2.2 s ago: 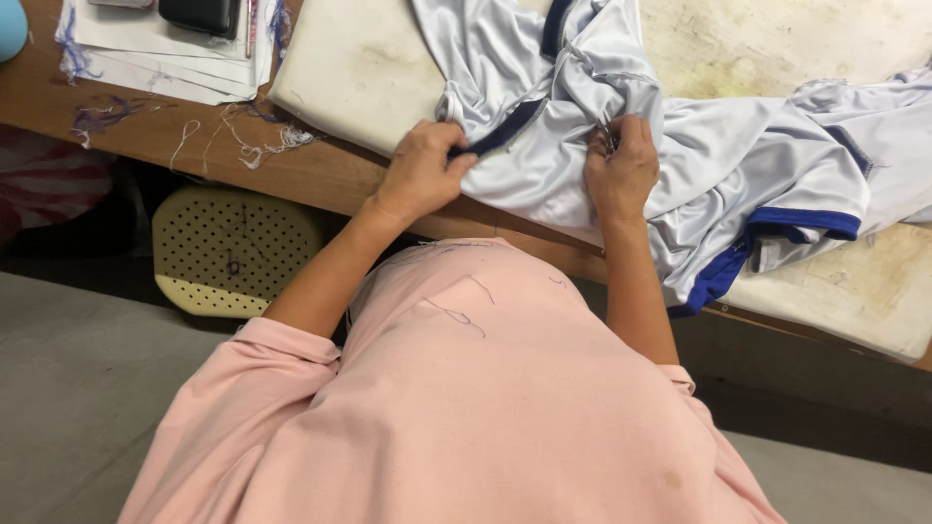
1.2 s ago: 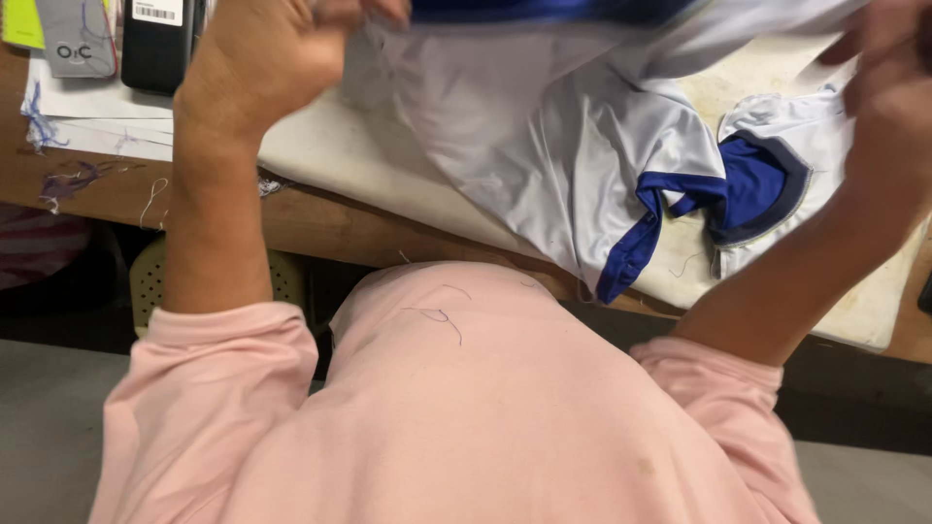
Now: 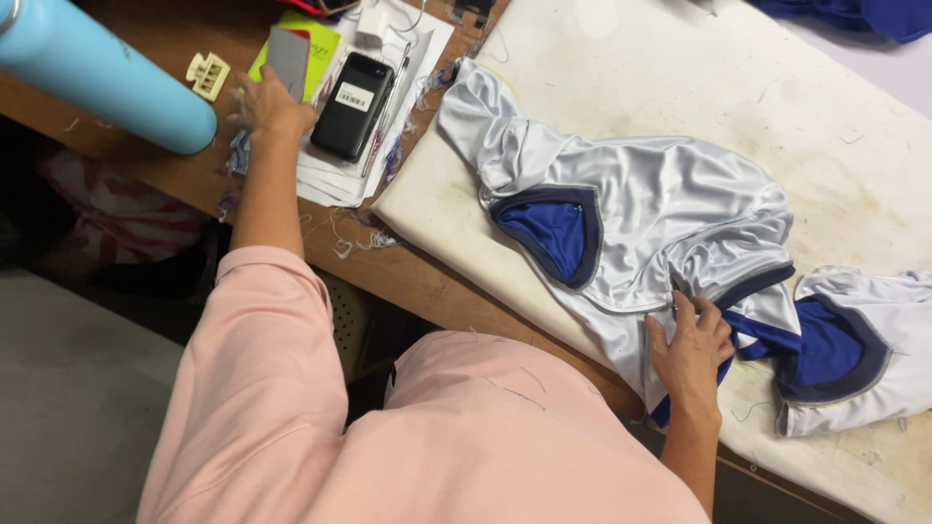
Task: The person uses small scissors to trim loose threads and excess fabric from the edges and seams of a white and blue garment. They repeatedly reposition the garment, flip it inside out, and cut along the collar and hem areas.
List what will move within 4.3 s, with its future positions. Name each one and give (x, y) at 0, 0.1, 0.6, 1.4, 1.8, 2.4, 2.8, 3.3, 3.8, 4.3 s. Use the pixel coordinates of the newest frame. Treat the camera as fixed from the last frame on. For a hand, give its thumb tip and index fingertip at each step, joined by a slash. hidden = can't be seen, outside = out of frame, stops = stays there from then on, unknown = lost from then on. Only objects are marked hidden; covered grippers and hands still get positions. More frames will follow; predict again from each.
blue jersey with white lining and yellow-striped cuffs: (641, 233) (641, 233) (641, 233) (606, 222) (597, 228) (594, 221) (592, 216) (603, 218) (598, 219) (604, 225)
small dark thread snips: (684, 288) (678, 286) (671, 278) (672, 293) (689, 313) (731, 359) (778, 427) (748, 380) (737, 362) (723, 342)
flat grey O2C package with red edge: (287, 61) (282, 61) (279, 100) (279, 100) (279, 100) hidden hidden hidden hidden hidden
left hand: (316, 112)/(264, 65) (323, 103)/(263, 52) outside (512, 221)/(517, 198) (520, 230)/(516, 212) (572, 252)/(587, 246) (608, 341)/(656, 302) (578, 313)/(606, 311) (602, 254)/(621, 246) (612, 205)/(612, 220)
right hand: (647, 322)/(675, 294) (645, 322)/(672, 294) (643, 313)/(668, 287) (667, 299)/(685, 291) (698, 320)/(701, 313) (708, 342)/(717, 343) (764, 412)/(765, 414) (747, 369)/(766, 357) (615, 315)/(615, 319) (690, 337)/(673, 330)

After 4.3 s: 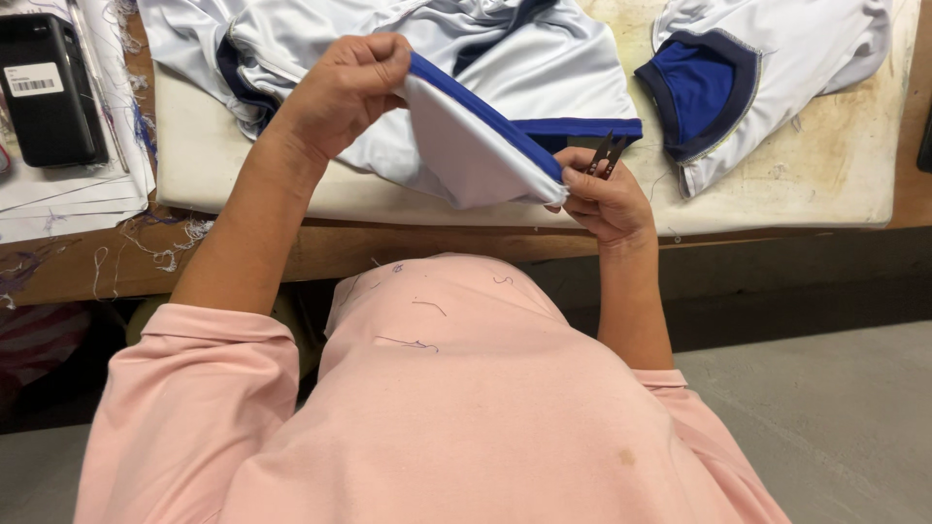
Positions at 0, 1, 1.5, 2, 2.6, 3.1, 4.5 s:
blue jersey with white lining and yellow-striped cuffs: (422, 87) (401, 80) (392, 81) (400, 79) (402, 88) (394, 91) (378, 73)
small dark thread snips: (604, 157) (561, 150) (532, 159) (505, 166) (600, 139) (564, 157) (563, 121)
left hand: (410, 58)/(421, 78) (495, 180)/(478, 143) (464, 186)/(496, 145) (470, 184)/(499, 138) (352, 182)/(379, 121) (400, 182)/(379, 103) (489, 173)/(492, 116)
right hand: (571, 168)/(554, 169) (506, 159)/(512, 156) (541, 152)/(521, 161) (509, 164)/(498, 179) (579, 138)/(593, 121) (538, 166)/(550, 162) (505, 141)/(514, 140)

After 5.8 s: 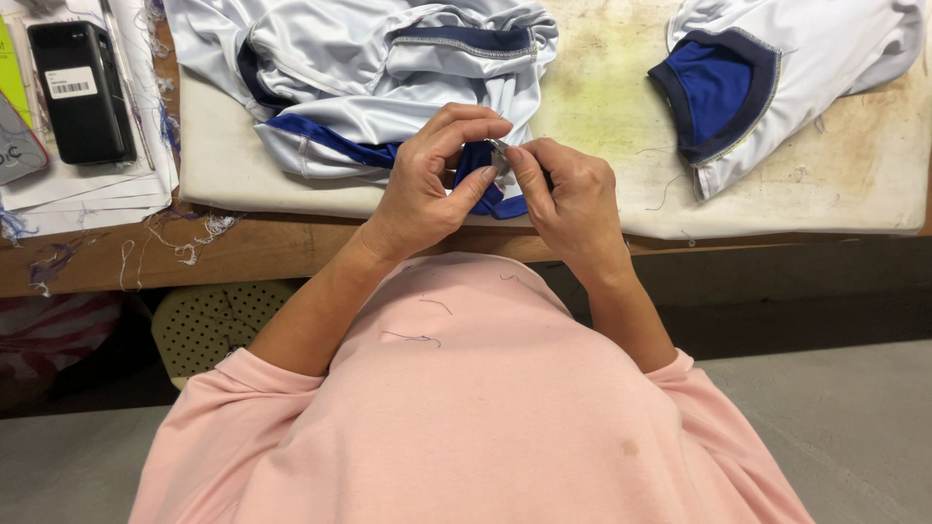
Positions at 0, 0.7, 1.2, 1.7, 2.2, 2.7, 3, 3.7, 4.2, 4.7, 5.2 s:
blue jersey with white lining and yellow-striped cuffs: (386, 84) (399, 101) (423, 118) (413, 138) (435, 147) (458, 153) (461, 158) (546, 111) (467, 137) (695, 248) (500, 142)
small dark thread snips: (505, 157) (571, 230) (594, 166) (615, 105) (645, 118) stops
left hand: (489, 173)/(502, 132) (435, 223)/(446, 157) (433, 179)/(456, 124) (468, 207)/(473, 204) (503, 256)/(513, 199) (506, 286)/(535, 232) (528, 301)/(573, 277) (563, 316)/(604, 272) outside (903, 445)/(906, 422) (642, 333)/(659, 294)
right hand: (510, 150)/(515, 161) (549, 239)/(545, 227) (673, 161)/(653, 157) (594, 160)/(601, 145) (496, 181)/(482, 166) (499, 178)/(489, 153) (503, 178)/(495, 147) (545, 79)/(551, 30) (685, 118)/(681, 80) (663, 106)/(649, 86) (660, 106)/(655, 69)

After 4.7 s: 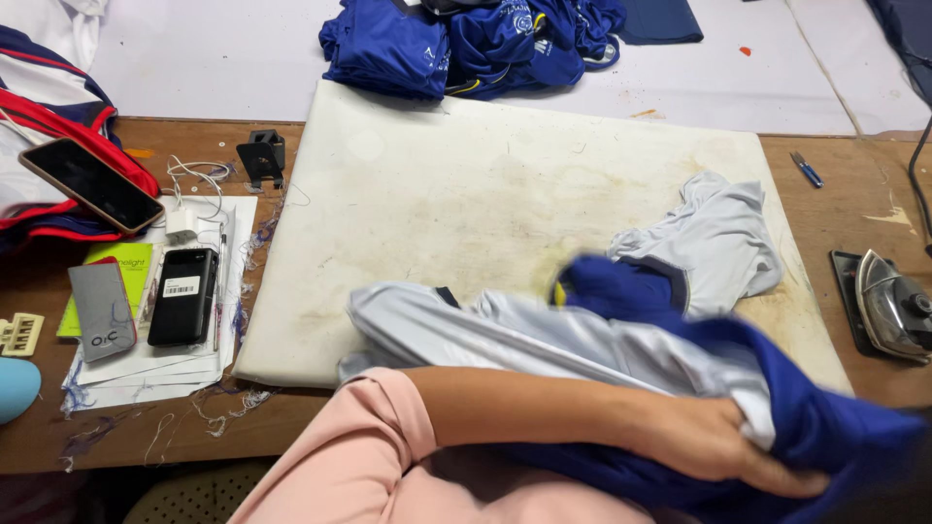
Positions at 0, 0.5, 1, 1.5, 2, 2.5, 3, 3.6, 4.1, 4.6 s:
blue jersey with white lining and yellow-striped cuffs: (641, 364) (496, 296) (457, 317) (554, 228) (457, 283) (451, 283) (438, 268) (436, 270) (435, 278) (430, 279)
left hand: (800, 468)/(810, 463) (586, 379)/(597, 362) (351, 234)/(369, 222) (421, 230)/(437, 203) (393, 270)/(396, 259) (417, 268)/(413, 270) (447, 287)/(451, 260) (395, 292)/(403, 286) (431, 308)/(439, 301) (442, 305)/(449, 309)
right hand: (598, 277)/(588, 267) (598, 278)/(591, 259) (624, 306)/(612, 277) (772, 263)/(851, 177) (572, 259)/(571, 257) (507, 276)/(510, 279) (464, 296)/(465, 279) (519, 325)/(509, 312) (507, 311)/(517, 311) (594, 306)/(599, 300)

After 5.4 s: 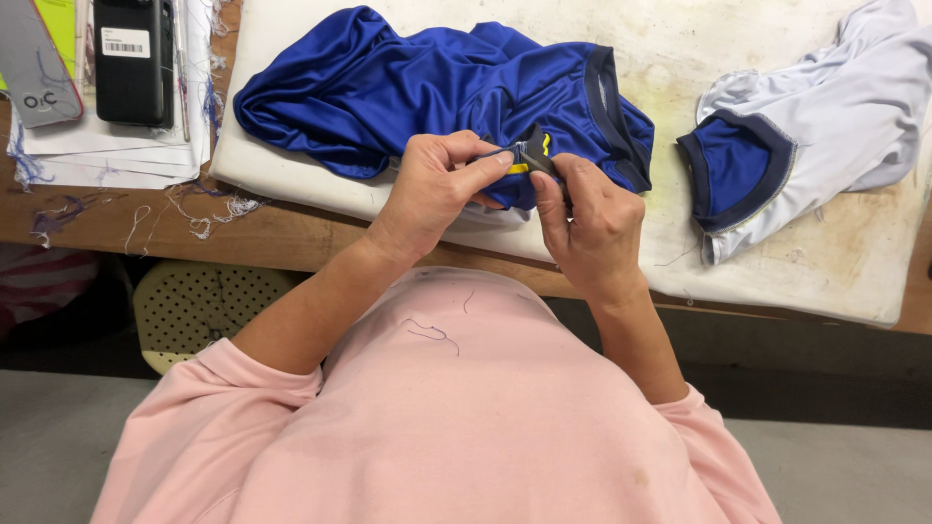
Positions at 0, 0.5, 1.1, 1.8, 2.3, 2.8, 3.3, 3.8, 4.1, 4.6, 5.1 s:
blue jersey with white lining and yellow-striped cuffs: (444, 102) (449, 97) (449, 93) (452, 89) (452, 88) (446, 91) (449, 94) (467, 100) (469, 105) (471, 115) (435, 109)
small dark thread snips: (539, 164) (534, 159) (542, 156) (577, 178) (554, 182) (574, 180) (584, 179) (671, 157) (672, 163) (673, 228) (590, 143)
left hand: (507, 157)/(515, 162) (507, 158)/(515, 154) (509, 158)/(513, 156) (509, 153)/(514, 161) (516, 153)/(522, 158) (504, 145)/(512, 153) (508, 151)/(513, 154) (316, 93)/(311, 50) (550, 122)/(538, 81) (428, 89)/(438, 58) (377, 126)/(378, 57)
right hand: (534, 166)/(551, 161) (533, 166)/(546, 162) (537, 162)/(546, 161) (536, 155)/(548, 166) (540, 155)/(543, 158) (535, 167)/(562, 166) (556, 158)/(567, 167) (654, 138)/(673, 137) (638, 147)/(646, 152) (653, 213)/(652, 204) (593, 148)/(588, 126)

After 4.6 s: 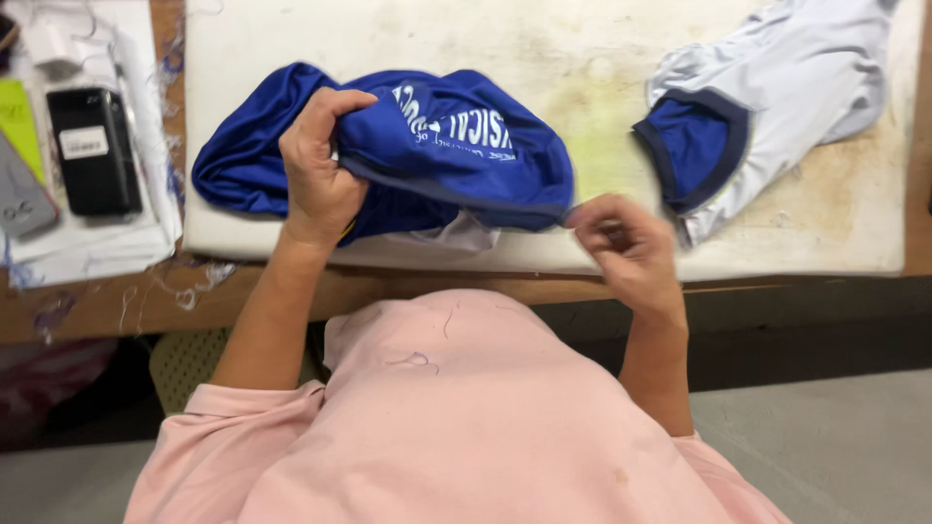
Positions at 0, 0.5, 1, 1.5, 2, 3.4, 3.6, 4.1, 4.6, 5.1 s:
blue jersey with white lining and yellow-striped cuffs: (400, 153) (374, 149) (372, 154) (362, 155) (348, 133) (322, 154) (322, 152) (325, 146) (378, 145) (332, 159)
small dark thread snips: (612, 233) (539, 154) (536, 183) (508, 228) (469, 207) (462, 164) (457, 160) (495, 165) (524, 129) (555, 90)
left hand: (361, 133)/(362, 104) (320, 175)/(309, 111) (317, 156)/(311, 136) (432, 204)/(437, 191) (453, 228)/(450, 223) (419, 185)/(439, 144) (421, 184)/(443, 145) (428, 183)/(450, 147) (383, 213)/(369, 159) (408, 136)/(454, 129)
right hand: (600, 216)/(596, 208) (541, 157)/(531, 137) (522, 177)/(516, 164) (507, 218)/(491, 203) (444, 203)/(445, 188) (473, 157)/(490, 180) (464, 161)/(492, 180) (463, 162)/(500, 178) (530, 124)/(544, 116) (514, 114)/(506, 93)

